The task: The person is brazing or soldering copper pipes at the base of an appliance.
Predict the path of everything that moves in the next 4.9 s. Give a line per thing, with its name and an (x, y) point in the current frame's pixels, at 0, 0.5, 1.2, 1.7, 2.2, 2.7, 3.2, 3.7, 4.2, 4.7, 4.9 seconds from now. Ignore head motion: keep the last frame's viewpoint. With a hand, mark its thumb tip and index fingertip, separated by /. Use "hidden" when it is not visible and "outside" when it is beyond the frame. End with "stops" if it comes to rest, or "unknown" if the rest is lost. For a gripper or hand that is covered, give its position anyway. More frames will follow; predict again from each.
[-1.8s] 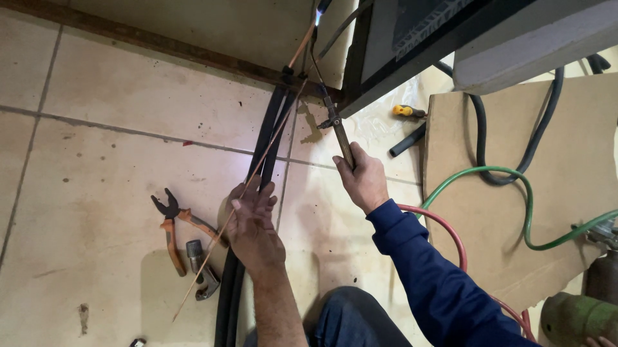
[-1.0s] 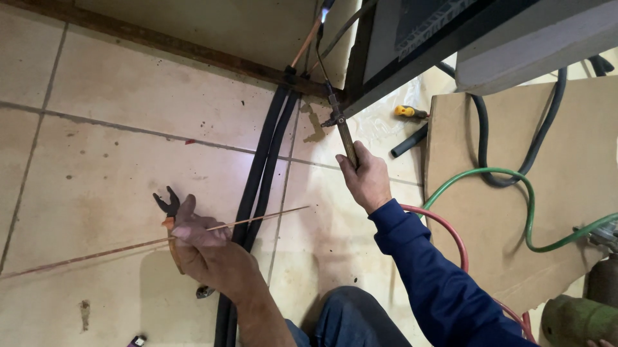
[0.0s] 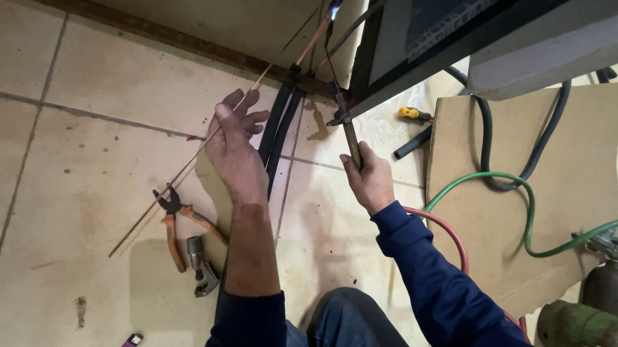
thin copper brazing rod: (214, 132) (220, 129) (228, 124) (230, 123) (229, 125) (226, 123) (220, 122) (221, 122) (217, 123) (216, 125) (190, 162)
left hand: (218, 108)/(238, 94) (235, 96)/(254, 84) (237, 97)/(256, 85) (237, 98)/(257, 87) (240, 99)/(258, 88) (237, 94)/(258, 83) (231, 93)/(252, 82) (233, 93)/(254, 82) (232, 91)/(251, 81) (236, 94)/(257, 85) (213, 115)/(227, 101)
right hand: (340, 157)/(355, 159) (339, 156)/(353, 160) (338, 155)/(352, 156) (338, 155)/(352, 150) (339, 154)/(354, 144) (338, 155)/(352, 150) stops

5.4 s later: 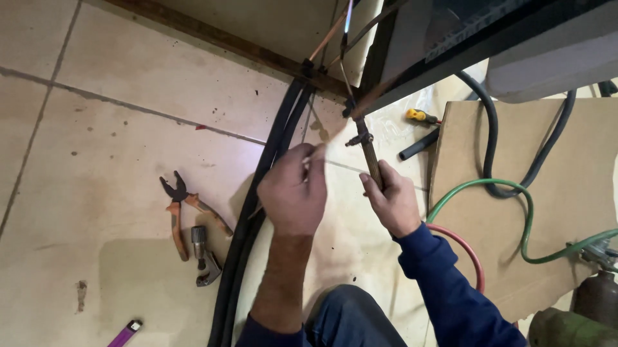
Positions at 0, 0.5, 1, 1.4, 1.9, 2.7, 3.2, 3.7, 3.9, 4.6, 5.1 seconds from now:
brass gas brazing torch: (363, 136) (358, 152) (357, 152) (357, 151) (357, 153) (356, 152) (357, 153) (363, 126) (359, 124) (363, 112) (367, 124)
thin copper brazing rod: (310, 163) (355, 171) (356, 172) (356, 171) (357, 172) (381, 177) (364, 170) (149, 186) (168, 184) (215, 186) (243, 206)
left hand: (327, 148)/(320, 150) (342, 169)/(337, 163) (341, 168)/(338, 163) (341, 169)/(338, 166) (343, 167)/(338, 167) (361, 163)/(361, 151) (342, 166)/(337, 151) (152, 172)/(159, 128) (167, 162)/(192, 139) (223, 155)/(239, 140) (242, 171)/(254, 149)
right hand: (360, 177)/(367, 174) (360, 193)/(365, 193) (357, 194)/(363, 196) (356, 195)/(363, 193) (356, 195)/(363, 194) (357, 197)/(363, 188) (357, 195)/(365, 196) (364, 168)/(374, 173) (362, 164)/(371, 169) (358, 154)/(373, 148) (369, 166)/(380, 163)

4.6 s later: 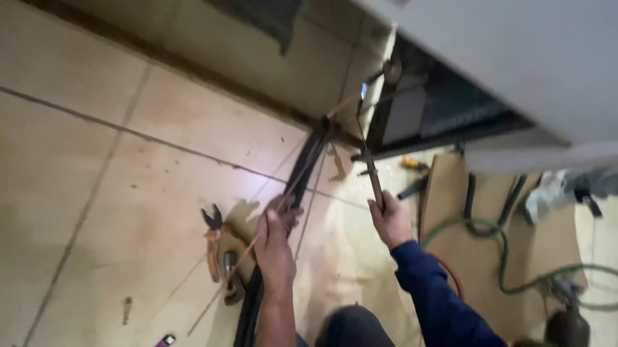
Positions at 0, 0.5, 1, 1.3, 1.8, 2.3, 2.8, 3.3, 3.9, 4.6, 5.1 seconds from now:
brass gas brazing torch: (371, 168) (375, 178) (365, 187) (364, 187) (369, 185) stops
thin copper brazing rod: (259, 234) (283, 253) (278, 191) (278, 190) (290, 188) stops
left hand: (268, 211)/(278, 197) (285, 226)/(292, 207) (278, 187)/(288, 171) (274, 189)/(284, 173) (282, 188)/(292, 173) (280, 193)/(289, 177) (283, 191)/(292, 175) stops
right hand: (367, 203)/(379, 198) (376, 214)/(386, 212) (368, 221)/(377, 224) (362, 219)/(373, 221) (367, 218)/(377, 221) stops

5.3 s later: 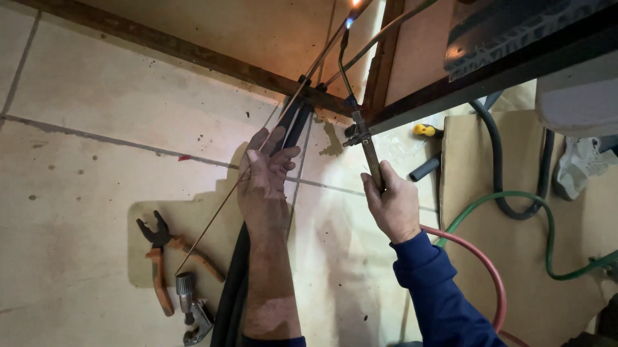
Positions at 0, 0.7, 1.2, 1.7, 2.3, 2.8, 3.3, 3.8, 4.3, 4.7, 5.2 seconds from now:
brass gas brazing torch: (363, 134) (364, 135) (371, 136) stops
right hand: (362, 176)/(376, 181) (363, 175)/(378, 182) (369, 180)/(382, 181) (377, 178)/(379, 190) stops

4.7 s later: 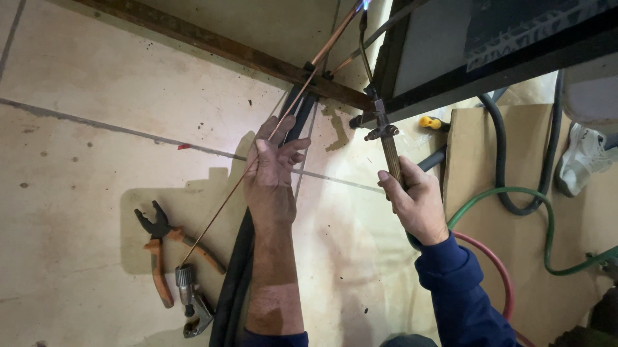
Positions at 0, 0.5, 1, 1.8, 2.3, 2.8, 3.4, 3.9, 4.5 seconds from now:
brass gas brazing torch: (383, 128) (381, 128) (380, 127) (379, 127) (380, 127) (379, 127) (372, 133) (381, 169) (423, 245)
thin copper brazing rod: (269, 138) (268, 139) (268, 138) (268, 139) (269, 138) (260, 139) (186, 195) (160, 239) hidden
left hand: (258, 141)/(273, 119) (258, 140)/(273, 117) (258, 140)/(273, 117) (262, 140)/(274, 117) (260, 140)/(275, 116) (247, 143)/(262, 118) (201, 163)/(234, 149) (191, 186)/(213, 164) (362, 298)/(354, 296)
right hand: (381, 171)/(384, 180) (380, 172)/(382, 178) (379, 171)/(381, 179) (375, 172)/(378, 180) (375, 171)/(379, 176) (376, 171)/(381, 180) (371, 176)/(382, 184) (392, 219)/(403, 223) (458, 296)/(445, 284)

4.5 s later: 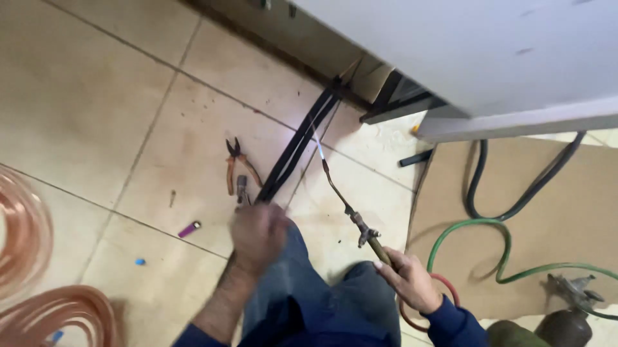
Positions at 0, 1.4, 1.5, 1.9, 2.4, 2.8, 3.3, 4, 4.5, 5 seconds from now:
brass gas brazing torch: (363, 229) (390, 308) (390, 308) (392, 309) (405, 306) (390, 289) (373, 262) (382, 182) (374, 158) (350, 144)
thin copper brazing rod: hidden outside outside outside (321, 346) (222, 310) (200, 304) (265, 203) (259, 170) (259, 148)
left hand: (284, 217)/(277, 212) outside outside outside (353, 302)/(331, 275) (261, 279)/(259, 247) (241, 262)/(248, 247) (271, 196)/(280, 188) (268, 159)/(273, 148) (263, 141)/(269, 131)
right hand: (379, 266)/(377, 260) outside/(411, 334) outside/(410, 334) outside/(409, 336) outside/(420, 343) (402, 339)/(408, 317) (395, 309)/(399, 316) (385, 222)/(386, 230) (371, 198)/(372, 202) (344, 181)/(346, 189)

